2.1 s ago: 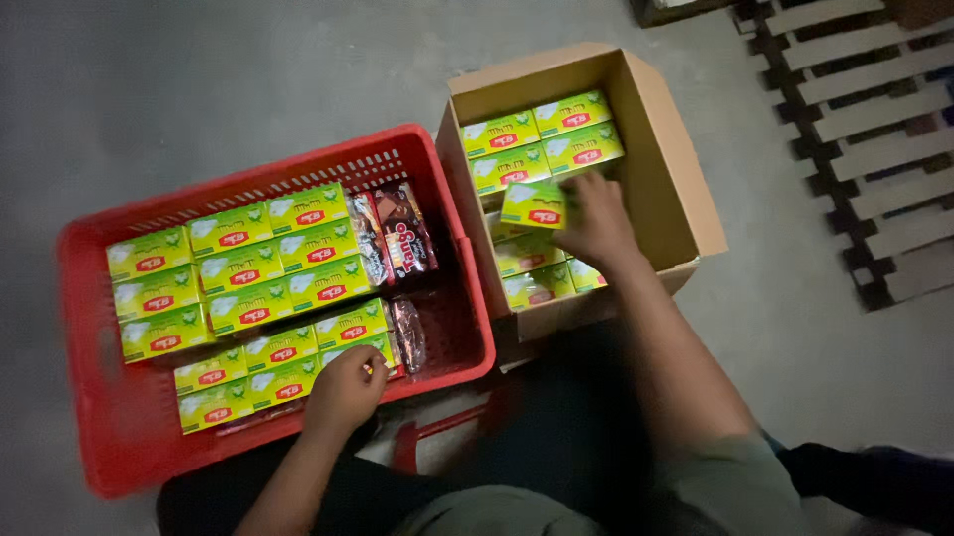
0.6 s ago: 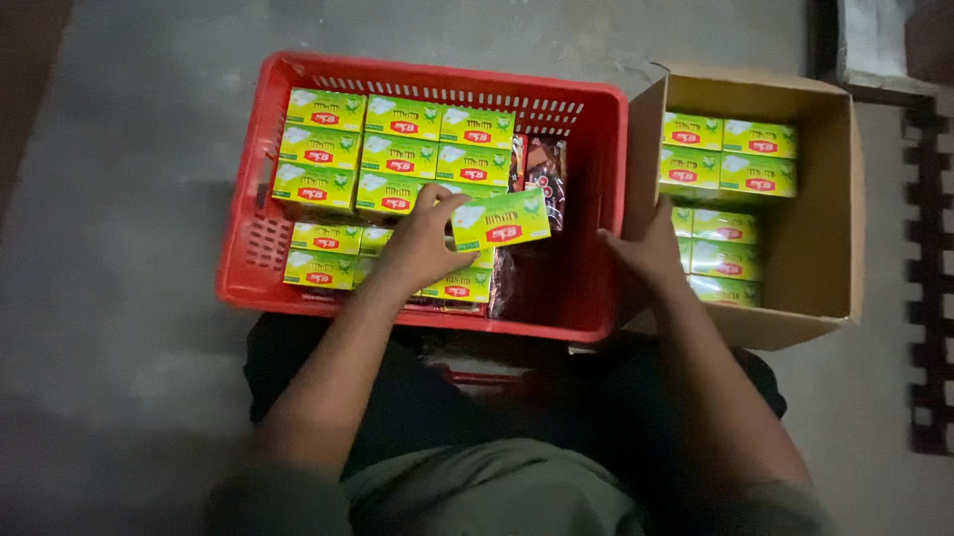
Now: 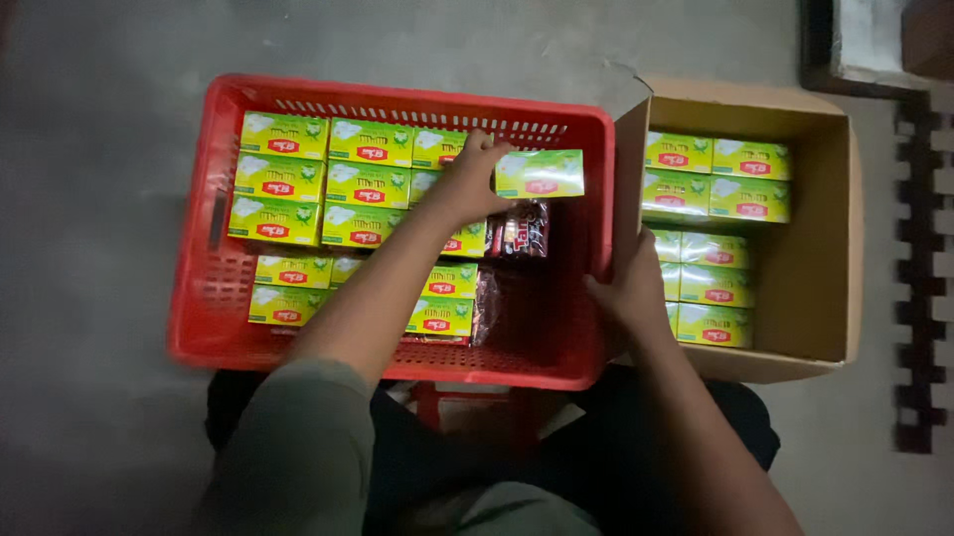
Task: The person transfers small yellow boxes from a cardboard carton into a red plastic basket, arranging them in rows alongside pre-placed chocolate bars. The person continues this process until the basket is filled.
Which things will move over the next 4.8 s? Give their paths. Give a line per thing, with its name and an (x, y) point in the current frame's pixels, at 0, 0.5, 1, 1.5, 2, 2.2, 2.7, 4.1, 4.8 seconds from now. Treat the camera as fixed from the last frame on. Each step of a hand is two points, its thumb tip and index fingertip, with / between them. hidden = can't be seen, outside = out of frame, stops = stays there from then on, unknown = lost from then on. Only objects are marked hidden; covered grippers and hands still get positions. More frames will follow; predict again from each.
small yellow-green tea box: (540, 174) (543, 152) (532, 163) stops
left hand: (513, 201)/(511, 152) (515, 181)/(518, 130) (501, 185)/(501, 137) (512, 206)/(526, 168) (511, 206)/(524, 164) (510, 209)/(525, 167) (514, 207)/(528, 169) (519, 359)/(518, 347) (523, 350)/(516, 354)
right hand: (585, 281)/(637, 230) (586, 278)/(638, 229) (584, 279)/(635, 232) (586, 279)/(632, 233) (585, 277)/(634, 230) (585, 278)/(633, 231) (587, 274)/(638, 225) (586, 285)/(638, 235) (673, 255)/(676, 243)

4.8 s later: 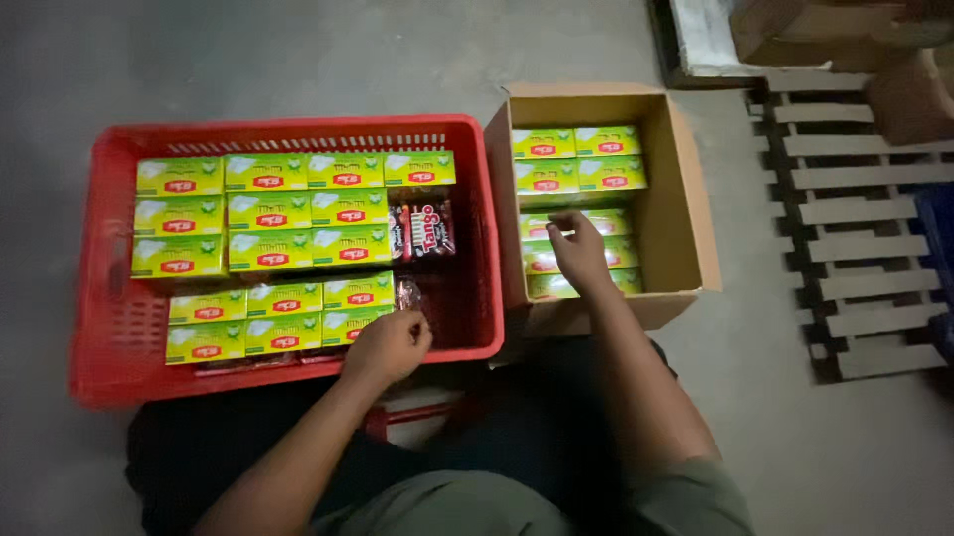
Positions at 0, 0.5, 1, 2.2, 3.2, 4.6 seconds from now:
small yellow-green tea box: (611, 174) (611, 174) (611, 174) (606, 181) (614, 216) (377, 256)
left hand: (425, 325)/(424, 332) (428, 323)/(420, 336) (431, 322)/(426, 329) (421, 331)/(424, 337) (430, 328)/(425, 335) (349, 290)/(330, 241)
right hand: (550, 224)/(552, 215) (612, 218)/(618, 195) (586, 231)/(585, 225) (619, 215)/(621, 164) (624, 253)/(646, 213) (475, 252)/(514, 218)

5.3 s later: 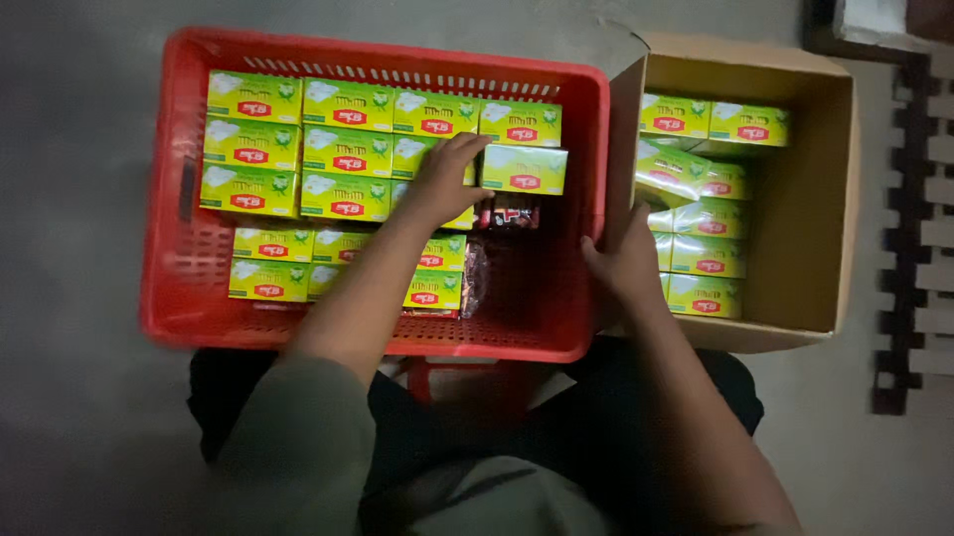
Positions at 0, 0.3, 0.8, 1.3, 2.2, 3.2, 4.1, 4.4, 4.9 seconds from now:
small yellow-green tea box: (669, 170) (669, 170) (669, 170) (669, 170) (669, 170) (661, 168) (712, 184) (706, 220) (565, 293)
left hand: (491, 195)/(490, 142) (485, 188)/(479, 141) (523, 177)/(519, 135) (517, 174)/(514, 132) (468, 313)/(469, 306) (473, 301)/(469, 309) (472, 303)/(467, 306) (469, 307)/(467, 307) (496, 350)/(497, 274)
right hand: (586, 240)/(627, 213) (584, 241)/(626, 210) (585, 240)/(626, 208) (582, 238)/(624, 207) (587, 232)/(626, 204) (675, 215)/(708, 154) (724, 231)/(769, 191) (713, 272)/(773, 234) (603, 350)/(619, 285)

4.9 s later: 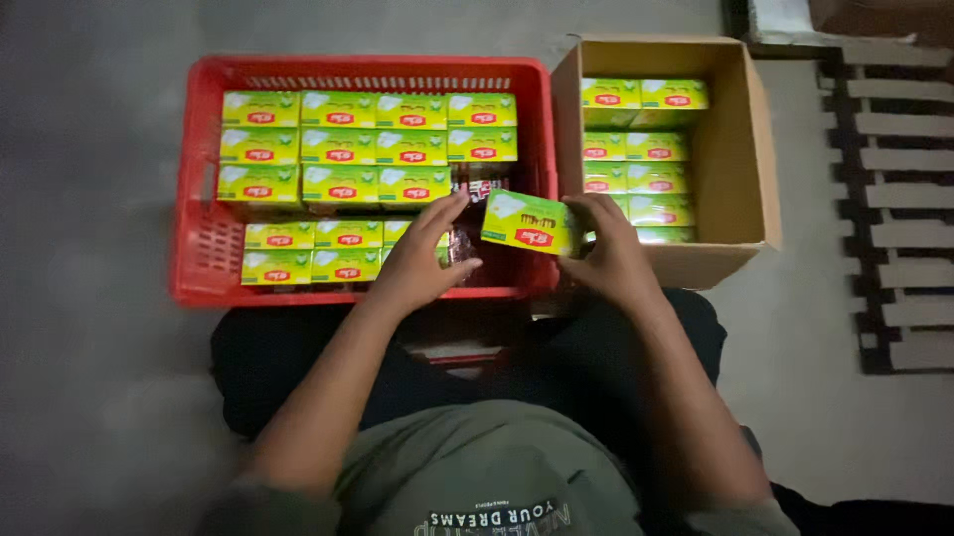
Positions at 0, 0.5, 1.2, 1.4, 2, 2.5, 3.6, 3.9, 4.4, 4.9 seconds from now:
small yellow-green tea box: (529, 223) (474, 238) (484, 177) (491, 180) (485, 184) stops
left hand: (475, 265)/(468, 198) (432, 271)/(433, 208) (457, 204)/(442, 161) (464, 202)/(457, 163) (477, 198)/(473, 157) (479, 187)/(476, 151) (483, 263)/(482, 258) (488, 261)/(481, 267) (483, 266)/(473, 273) (478, 266)/(472, 271)
right hand: (564, 260)/(567, 200) (516, 258)/(512, 195) (540, 228)/(581, 175) (542, 224)/(580, 175) (544, 223)/(581, 174) (546, 222)/(582, 173) (542, 224)/(582, 172) (546, 219)/(585, 171) (603, 148)/(602, 135) (607, 143)/(614, 88)

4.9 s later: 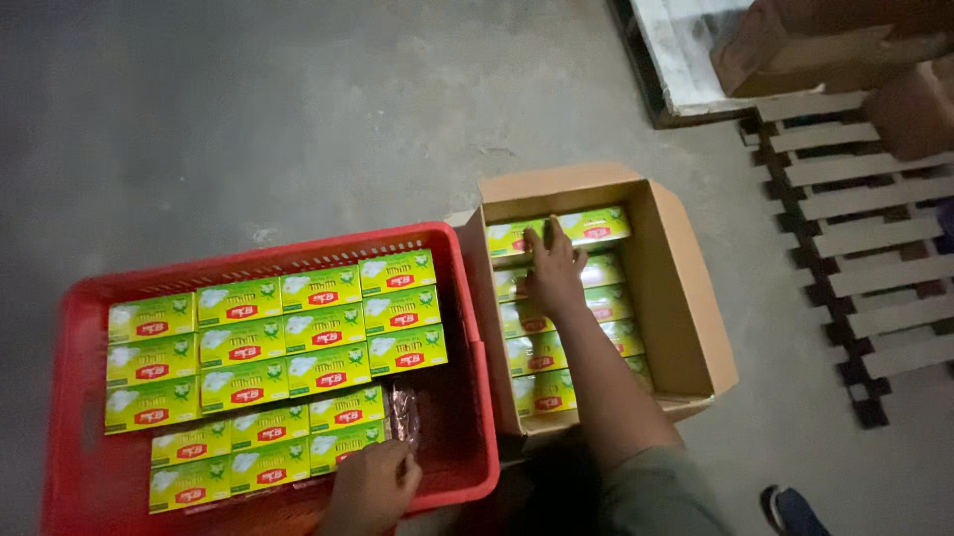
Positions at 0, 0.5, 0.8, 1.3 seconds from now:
small yellow-green tea box: (517, 238) (518, 253) (523, 260) (541, 326)
right hand: (534, 285)/(528, 233) (543, 279)/(538, 231) (547, 280)/(545, 240) (548, 356)/(577, 315)

